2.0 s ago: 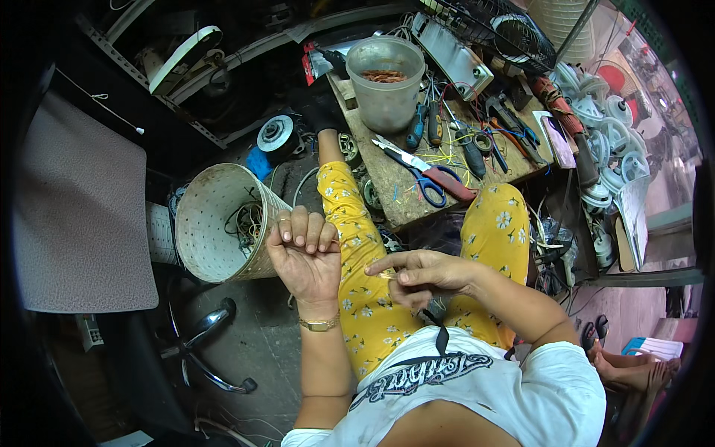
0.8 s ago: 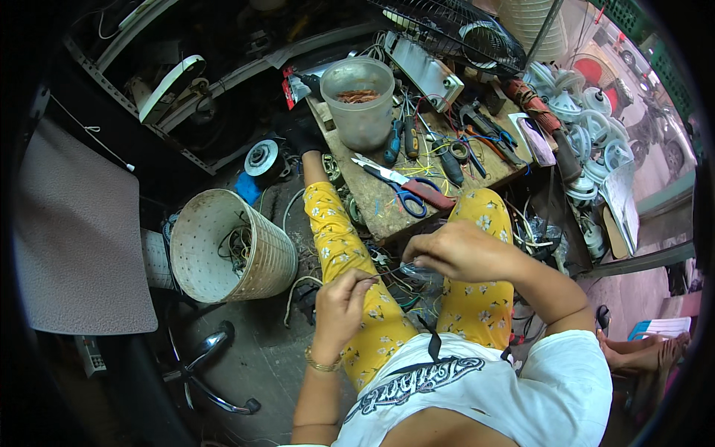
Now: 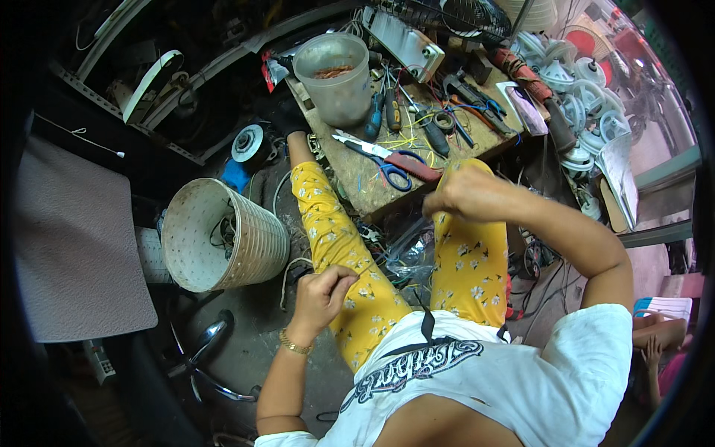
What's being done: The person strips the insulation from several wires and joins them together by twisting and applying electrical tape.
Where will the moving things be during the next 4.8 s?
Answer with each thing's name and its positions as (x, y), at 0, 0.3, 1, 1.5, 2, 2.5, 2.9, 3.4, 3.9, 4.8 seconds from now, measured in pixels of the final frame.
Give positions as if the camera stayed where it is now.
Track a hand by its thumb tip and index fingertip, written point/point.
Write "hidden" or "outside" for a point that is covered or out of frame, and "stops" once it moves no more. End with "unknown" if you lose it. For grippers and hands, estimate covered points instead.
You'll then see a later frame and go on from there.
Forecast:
red-handled knife: (407, 163) (403, 163) (391, 192) (392, 194) (390, 207) (392, 206) (392, 209) (385, 219) stops
thin gray insulated copper wire: (388, 248) (348, 214) (367, 204) (375, 205) (377, 205) (379, 208) (378, 214) (371, 227) (375, 224) (378, 230)
left hand: (356, 277)/(354, 279) (340, 242)/(346, 246) (361, 214)/(371, 213) (373, 211)/(374, 212) (374, 210)/(375, 214) (375, 216)/(373, 219) (376, 223)/(373, 226) (361, 229)/(362, 232) (364, 228)/(364, 231) (371, 244)/(370, 247)
right hand: (442, 211)/(435, 212) (401, 145)/(402, 136) (389, 197)/(377, 192) (388, 197)/(380, 193) (386, 208)/(376, 201) (388, 208)/(378, 200) (388, 208)/(379, 205) (381, 218)/(371, 209) (382, 216)/(373, 208) (385, 217)/(380, 214)

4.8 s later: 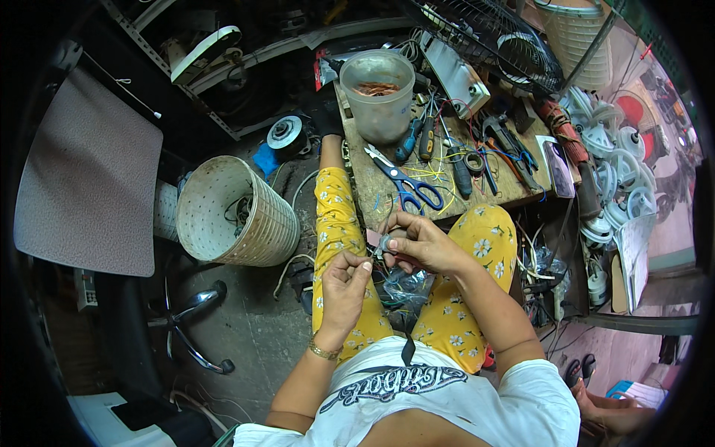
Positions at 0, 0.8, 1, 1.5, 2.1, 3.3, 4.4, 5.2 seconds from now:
red-handled knife: (390, 245) (458, 177) (452, 186) stops
thin gray insulated copper wire: (378, 253) (367, 222) (366, 211) (369, 209) (363, 211) (369, 219) (376, 212) (355, 202)
left hand: (368, 264)/(367, 266) (349, 222)/(349, 219) (360, 215)/(359, 212) (364, 214)/(361, 215) (350, 215)/(349, 212) (352, 227)/(360, 221) (369, 227)/(376, 225) (333, 212)/(343, 215)
right hand: (387, 242)/(384, 238) (409, 173)/(410, 161) (368, 213)/(368, 217) (376, 200)/(374, 204) (375, 214)/(374, 212) (379, 206)/(375, 214) (389, 210)/(389, 204) (382, 223)/(367, 208)

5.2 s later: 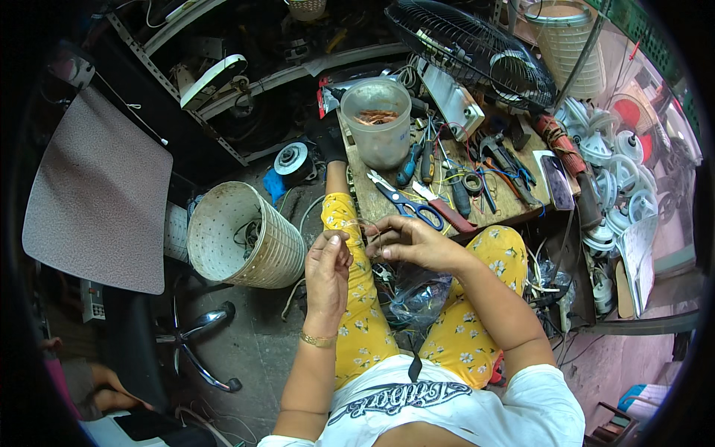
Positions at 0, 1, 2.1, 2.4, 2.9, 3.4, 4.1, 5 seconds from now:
red-handled knife: (445, 209) (445, 209) (449, 198) (387, 254) (365, 271) (368, 280) (372, 282) (371, 299)
thin gray insulated copper wire: (357, 226) (387, 247) (363, 272) (358, 270) (372, 275) (377, 271) (377, 284) (372, 288)
left hand: (336, 236)/(346, 238) (359, 253)/(359, 254) (357, 284)/(366, 282) (355, 282)/(364, 280) (369, 290)/(370, 279) (368, 280)/(367, 281) (371, 289)/(370, 288) (362, 296)/(361, 300)
right hand: (383, 245)/(369, 231) (418, 244)/(412, 239) (445, 188)/(448, 181) (404, 244)/(402, 230) (379, 258)/(375, 259) (379, 279)/(375, 271) (385, 282)/(380, 275) (387, 286)/(385, 282)

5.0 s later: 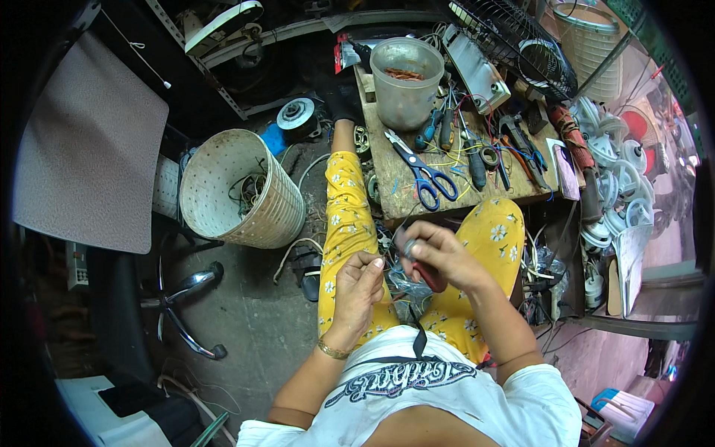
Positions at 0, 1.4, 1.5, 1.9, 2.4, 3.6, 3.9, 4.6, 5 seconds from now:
red-handled knife: (418, 257) (415, 249) (415, 247) (451, 221) (421, 254) (427, 242) (435, 240) (416, 255) (424, 244)
thin gray insulated copper wire: (391, 250) (397, 261) (398, 260) (410, 249) (397, 249) (412, 242) (401, 255) (407, 253) (410, 250)
left hand: (378, 258)/(377, 263) (388, 273)/(382, 282) (390, 275)/(382, 284) (387, 287)/(383, 295) (384, 281)/(388, 282) (404, 257)/(408, 257) (392, 257)/(396, 255) (402, 257)/(405, 257) (403, 261)/(405, 262)
right hand: (410, 248)/(405, 245) (409, 243)/(403, 238) (409, 246)/(406, 242) (444, 199)/(437, 197) (417, 220)/(400, 222) (418, 235)/(414, 232) (425, 234)/(418, 206) (408, 252)/(403, 246) (416, 242)/(414, 236)

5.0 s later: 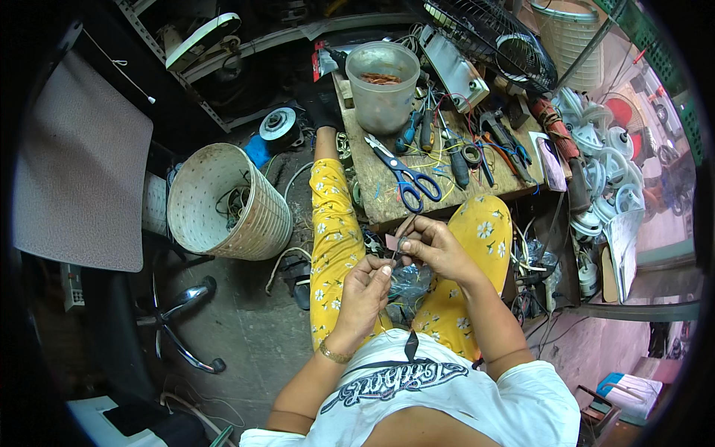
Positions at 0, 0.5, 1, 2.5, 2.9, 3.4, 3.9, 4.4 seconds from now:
red-handled knife: (409, 247) (416, 231) (453, 161) (441, 173) stops
thin gray insulated copper wire: (395, 254) (392, 255) (359, 245) (381, 212) (383, 225) (371, 230) (387, 225) (383, 227)
left hand: (388, 265)/(391, 266) (381, 275)/(385, 272) (352, 270)/(357, 270) (374, 218)/(377, 212) (347, 214)/(358, 217) (262, 240)/(267, 245) (347, 243)/(347, 236) (354, 221)/(354, 218)
right hand: (400, 246)/(399, 239) (406, 228)/(406, 225) (427, 143)/(428, 130) (391, 219)/(391, 210) (422, 230)/(419, 228) (564, 143)/(564, 162) (467, 182)/(466, 171) (417, 225)/(410, 211)

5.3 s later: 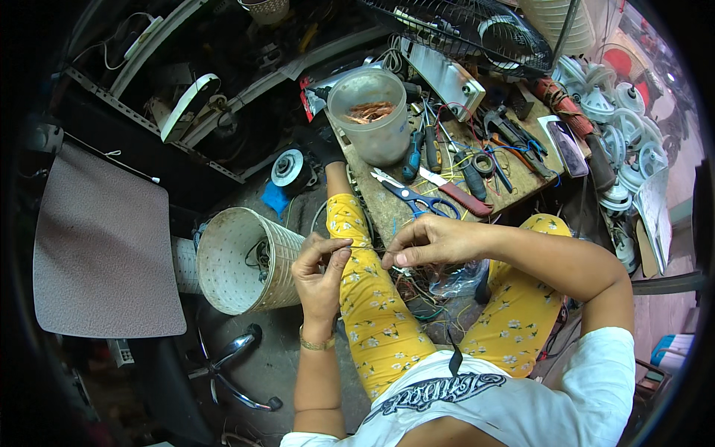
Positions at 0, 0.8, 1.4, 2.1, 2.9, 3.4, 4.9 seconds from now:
thin gray insulated copper wire: (372, 249) (392, 229) (380, 228) (424, 188) (374, 211) (371, 210) hidden
left hand: (352, 250)/(349, 241) (336, 302)/(341, 300) (295, 284)/(299, 282) (346, 252)/(310, 220) (349, 225)/(364, 196) (362, 211)/(381, 183) (325, 183)/(347, 200)
right hand: (393, 267)/(389, 269) (445, 153)/(440, 171) (481, 180)/(476, 177) (448, 163)/(429, 181) (386, 233)/(385, 221) (371, 227)/(363, 181) (381, 164)/(359, 145)

